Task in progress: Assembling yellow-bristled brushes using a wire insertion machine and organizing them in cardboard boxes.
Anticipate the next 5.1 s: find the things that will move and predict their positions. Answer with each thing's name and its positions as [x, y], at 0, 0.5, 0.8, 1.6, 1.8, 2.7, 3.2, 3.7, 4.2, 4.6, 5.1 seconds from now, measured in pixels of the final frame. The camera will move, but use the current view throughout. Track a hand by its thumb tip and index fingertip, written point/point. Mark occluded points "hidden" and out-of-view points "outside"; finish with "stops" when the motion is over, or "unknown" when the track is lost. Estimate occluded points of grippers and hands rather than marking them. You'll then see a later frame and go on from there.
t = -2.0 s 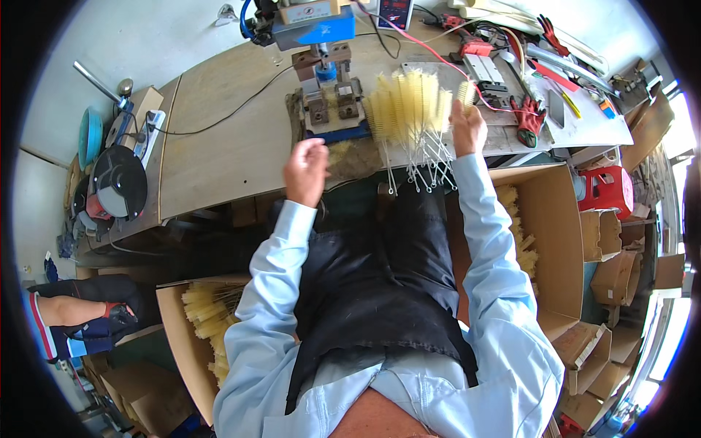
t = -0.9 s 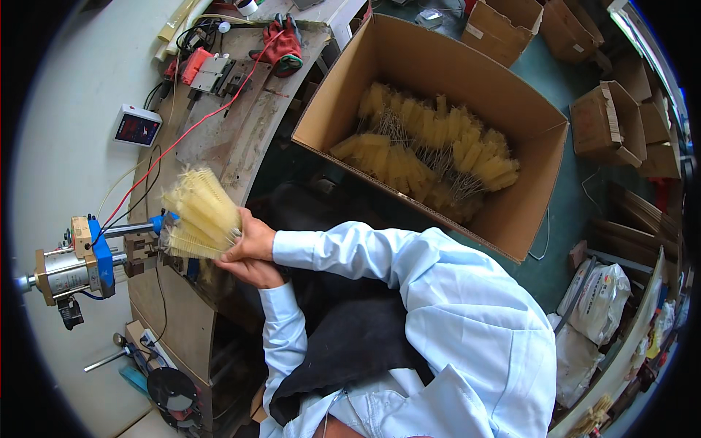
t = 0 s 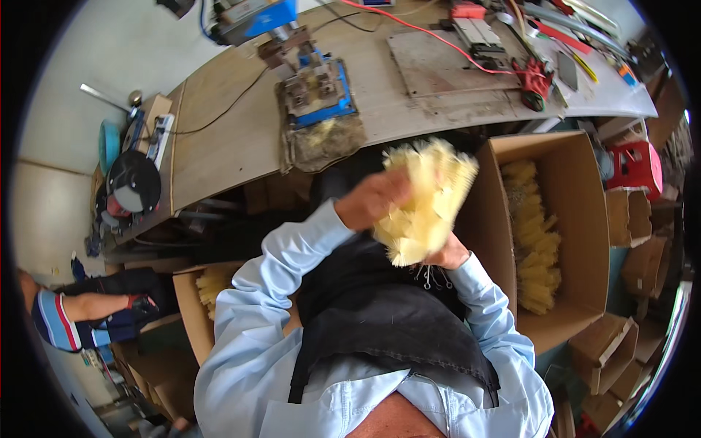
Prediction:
bunch of yellow bottle brushes: [425, 208] [349, 246] [346, 260] [377, 203] [328, 243] [299, 213] [329, 235] [389, 247] [565, 219] [534, 189] [492, 175]
left hand: [407, 193]/[427, 173] [361, 228]/[386, 204] [344, 201]/[369, 196] [329, 262]/[318, 230] [383, 276]/[393, 259] [352, 220]/[354, 209] [369, 221]/[368, 209] [404, 184]/[401, 179] [538, 159]/[532, 136] [397, 162]/[421, 145] [393, 149]/[408, 150]
right hand: [416, 261]/[405, 212] [389, 273]/[374, 244] [380, 272]/[368, 253] [395, 221]/[391, 216] [356, 237]/[353, 232] [387, 198]/[379, 175] [333, 200]/[337, 180] [350, 229]/[355, 170] [545, 155]/[530, 161] [549, 172]/[540, 184] [497, 173]/[490, 185]

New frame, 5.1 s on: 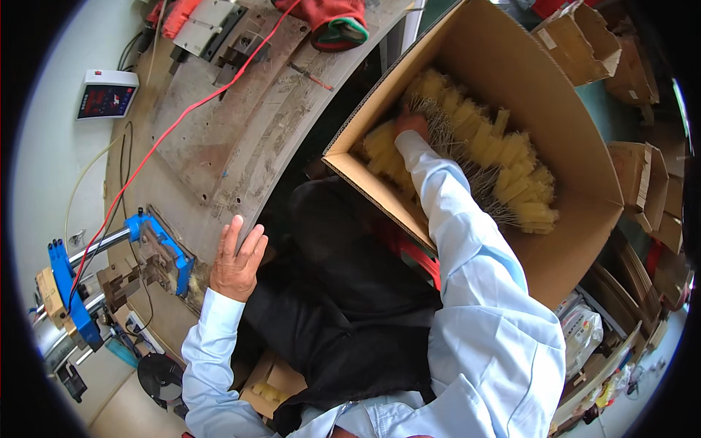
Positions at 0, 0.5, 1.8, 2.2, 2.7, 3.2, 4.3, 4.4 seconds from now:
bunch of yellow bottle brushes: [389, 140] [381, 138] [397, 140] [410, 152] [410, 152] [410, 152] hidden hidden
left hand: [253, 250]/[264, 237] [257, 252]/[264, 241] [256, 249]/[262, 242] [255, 245]/[264, 239] [249, 247]/[258, 241] [249, 247]/[257, 240] [290, 277]/[286, 270] [291, 292]/[287, 286]
right hand: [403, 106]/[407, 121] [397, 104]/[404, 117] [411, 128]/[410, 128] [420, 131]/[419, 127] [495, 205]/[500, 209] [502, 192]/[509, 196] [433, 141]/[425, 134] [407, 165]/[399, 155]

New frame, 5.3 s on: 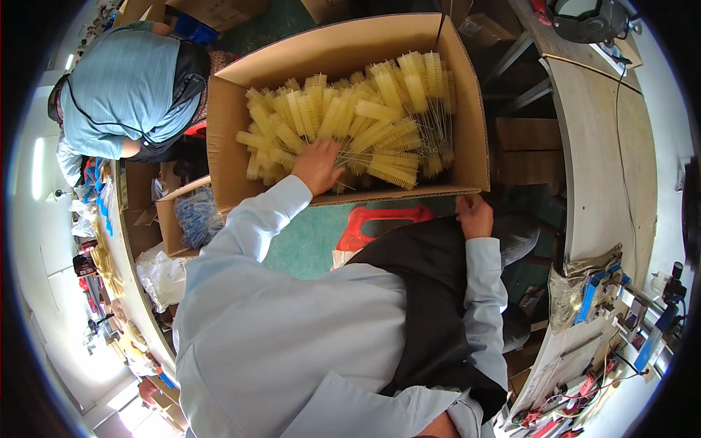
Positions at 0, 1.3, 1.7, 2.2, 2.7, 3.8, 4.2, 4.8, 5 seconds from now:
loose bunch of yellow bottle brushes: [345, 126] [321, 126] [322, 132] [324, 128] [320, 118] [345, 120] [360, 109] [360, 107] [357, 104]
left hand: [340, 163]/[338, 145] [303, 183]/[291, 186] [299, 168]/[296, 170] [304, 144]/[295, 142] [330, 160]/[314, 129] [369, 147]/[326, 126] [388, 158]/[341, 125] [387, 144]/[350, 127] [379, 135]/[355, 123]

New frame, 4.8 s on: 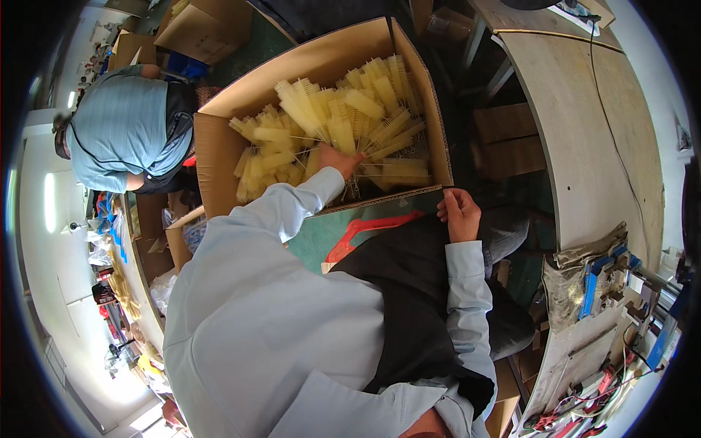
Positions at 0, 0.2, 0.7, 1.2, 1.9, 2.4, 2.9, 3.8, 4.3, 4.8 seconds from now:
loose bunch of yellow bottle brushes: [334, 123] [332, 120] [304, 129] [301, 131] [663, 120] [665, 144] [645, 146] stops
few yellow bottle brushes: hidden hidden hidden hidden hidden hidden hidden [384, 144] [343, 91] [358, 153]
left hand: [362, 154]/[327, 143] [352, 147]/[332, 139] [293, 134]/[298, 128] [265, 137]/[276, 127] [632, 65]/[626, 67] [659, 132]/[660, 122] [583, 85]/[581, 62] [355, 142]/[373, 136] [358, 115]/[380, 112] [351, 127]/[352, 128]
right hand: [449, 192]/[445, 193] [448, 191]/[444, 192] [452, 193]/[447, 194] [458, 194]/[453, 195] [472, 200]/[465, 198] [485, 211]/[476, 205] [494, 215]/[485, 209] [463, 204]/[459, 200] stops

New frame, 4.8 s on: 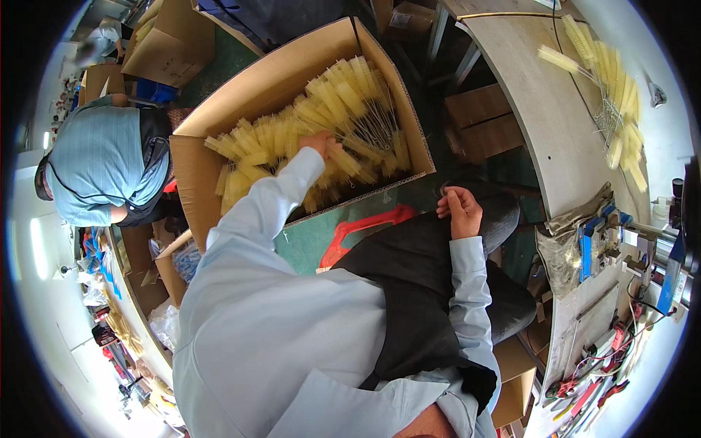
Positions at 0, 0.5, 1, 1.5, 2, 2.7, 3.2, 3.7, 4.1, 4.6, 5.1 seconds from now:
large bunch of yellow bottle brushes: [348, 96] [348, 96] [348, 96] [348, 96] [352, 89] [341, 97] [340, 105] [329, 107] [308, 95] [288, 136] [266, 141]
small bunch of yellow bottle brushes: hidden hidden hidden hidden hidden hidden hidden hidden [381, 125] [370, 111] [368, 109]
yellow bottle brush: hidden hidden hidden hidden hidden hidden hidden hidden hidden [291, 178] [271, 185]
few yellow bottle brushes: [337, 155] [321, 152] hidden hidden hidden hidden hidden hidden hidden hidden hidden
left hand: [328, 130]/[328, 132] [302, 114]/[306, 113] [395, 119]/[390, 123] [346, 131]/[358, 125] [367, 131]/[393, 120] [362, 134]/[374, 124] [361, 137]/[371, 124] [359, 139]/[364, 129] [343, 127]/[355, 101] [324, 133]/[340, 105] [303, 138]/[331, 103]
right hand: [451, 191]/[446, 188] [457, 194]/[451, 191] [454, 194]/[448, 191] [453, 191]/[447, 188] [450, 191]/[444, 188] [446, 188]/[440, 186] [447, 189]/[442, 186] [449, 190]/[443, 188] [448, 188]/[442, 185] [413, 151]/[427, 132] [383, 128]/[383, 119]

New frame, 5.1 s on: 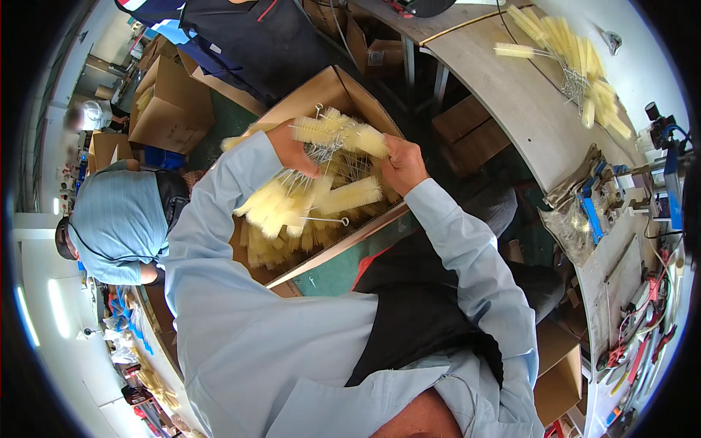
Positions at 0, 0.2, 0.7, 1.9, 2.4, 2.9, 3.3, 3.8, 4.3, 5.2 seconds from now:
large bunch of yellow bottle brushes: [285, 177] [276, 183] [283, 209] [404, 91] [577, 23] [566, 43] [559, 42] [549, 42] stops
small bunch of yellow bottle brushes: [364, 140] [366, 147] [423, 166] [505, 210] [504, 221] [502, 224] [507, 230] [534, 210] [515, 195] [468, 204]
yellow bottle brush: [294, 217] [281, 225] [284, 246] [342, 215] stops
few yellow bottle brushes: hidden hidden hidden hidden hidden hidden hidden [281, 189] [281, 189] [271, 168]
left hand: [315, 174]/[332, 141] [302, 179]/[322, 145] [314, 202]/[333, 177] [452, 101]/[465, 89] [571, 80]/[579, 82] [551, 77]/[578, 94] [542, 96]/[569, 95] [331, 209]/[335, 193] [323, 209]/[319, 207] [284, 172]/[285, 174]
right hand: [379, 154]/[377, 146] [389, 153]/[380, 143] [467, 180]/[458, 172] [498, 226]/[494, 232] [497, 237]/[492, 244] [495, 243]/[491, 249] [497, 257]/[492, 257] [512, 242]/[505, 238] [498, 228]/[491, 223] [459, 248]/[450, 240]

